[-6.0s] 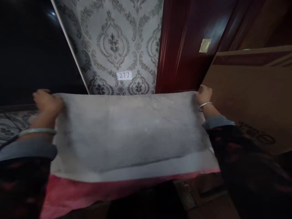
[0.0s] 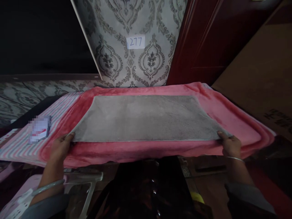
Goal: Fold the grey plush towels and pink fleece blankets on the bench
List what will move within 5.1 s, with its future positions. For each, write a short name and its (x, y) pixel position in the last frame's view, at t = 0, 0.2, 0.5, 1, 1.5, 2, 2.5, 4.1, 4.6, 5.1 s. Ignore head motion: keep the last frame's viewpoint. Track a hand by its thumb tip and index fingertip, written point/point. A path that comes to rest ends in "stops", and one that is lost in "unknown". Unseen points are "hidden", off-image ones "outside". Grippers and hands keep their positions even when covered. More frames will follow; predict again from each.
grey plush towel: (146, 119) (146, 118) (145, 119) (147, 117) (144, 116) (142, 116) (145, 116) (154, 122) (145, 118) (145, 118)
right hand: (216, 133)/(221, 135) (227, 135)/(229, 134) (184, 126)/(181, 124) (172, 131)/(168, 131) (197, 131)/(194, 132) (197, 134)/(193, 133) (196, 134)/(192, 133) unknown

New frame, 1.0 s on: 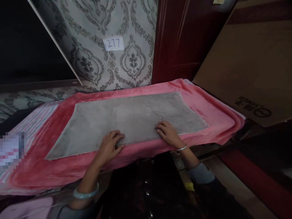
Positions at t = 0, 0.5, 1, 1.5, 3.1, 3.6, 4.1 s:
grey plush towel: (130, 120) (128, 120) (127, 120) (130, 119) (140, 124) (130, 121) (130, 121)
left hand: (121, 143)/(122, 138) (138, 143)/(138, 138) (171, 135)/(172, 130) (170, 131)/(171, 134) (77, 147)/(72, 142) (91, 141)/(86, 133) (86, 133)/(80, 127)
right hand: (159, 130)/(156, 130) (183, 126)/(180, 127) (183, 128)/(179, 128) (182, 129)/(179, 129) unknown

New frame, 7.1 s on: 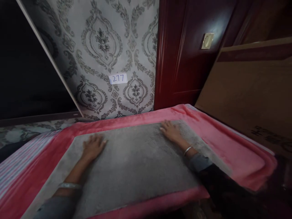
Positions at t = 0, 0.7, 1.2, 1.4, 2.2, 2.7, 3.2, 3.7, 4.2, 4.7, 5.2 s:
grey plush towel: (135, 163) (135, 163) (134, 173) (134, 177) (161, 152) (164, 156) (161, 155) (161, 158) (159, 155) (160, 149) (162, 157)
right hand: (161, 129)/(161, 123) (200, 146)/(199, 139) (180, 166)/(176, 154) (179, 167)/(176, 155) (179, 167)/(176, 155) (160, 159)/(161, 157) (160, 161)/(156, 149) (129, 157)/(128, 144) (113, 158)/(110, 149) (122, 136)/(121, 130) (144, 132)/(143, 126)

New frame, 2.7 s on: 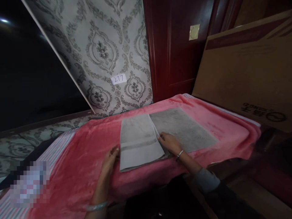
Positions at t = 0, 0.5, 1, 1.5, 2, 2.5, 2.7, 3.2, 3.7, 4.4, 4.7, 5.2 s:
left hand: (119, 145)/(116, 143) (126, 149)/(121, 144) (126, 152)/(121, 144) (126, 154)/(120, 145) (125, 154)/(119, 146) (125, 151)/(119, 146) (125, 151)/(119, 145) (126, 152)/(120, 144) (124, 153)/(120, 144) (132, 165)/(133, 152) (132, 168)/(134, 152) (131, 163)/(133, 152)
right hand: (158, 137)/(159, 137) (159, 140)/(156, 132) (134, 139)/(132, 131) (122, 141)/(118, 136) (127, 126)/(126, 122) (145, 121)/(144, 117) (144, 123)/(144, 118) (157, 139)/(155, 132) (149, 151)/(144, 142) (124, 135)/(122, 130) (123, 128)/(122, 124) (128, 133)/(126, 128)

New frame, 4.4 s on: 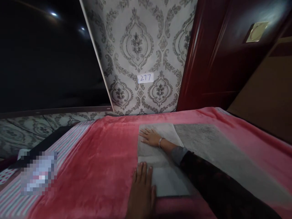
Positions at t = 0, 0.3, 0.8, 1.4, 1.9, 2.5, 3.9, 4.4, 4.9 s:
grey plush towel: (187, 151) (187, 151) (187, 151) (187, 151) (187, 151) (183, 154) (172, 156) (172, 155) (170, 157)
left hand: (148, 184)/(152, 167) (146, 186)/(152, 167) (147, 182)/(152, 168) (183, 200)/(192, 182) (176, 192)/(191, 182) (183, 194)/(192, 181) (162, 130)/(158, 130) unknown
right hand: (141, 141)/(138, 134) (140, 132)/(139, 127) (147, 141)/(143, 133) (161, 132)/(157, 127) (172, 130)/(170, 123) (239, 152)/(236, 146) (166, 184)/(162, 163) (164, 176)/(156, 168) (165, 181)/(160, 180)

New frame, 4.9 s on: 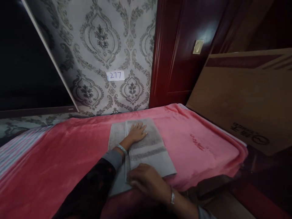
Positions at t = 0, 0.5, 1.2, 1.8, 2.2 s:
left hand: (147, 133)/(147, 126) (141, 127)/(142, 122) (141, 137)/(141, 129) (150, 134)/(151, 128) (154, 130)/(153, 123)
right hand: (132, 176)/(128, 176) (138, 170)/(132, 154) (132, 176)/(127, 159) (147, 164)/(142, 150) (148, 168)/(141, 154)

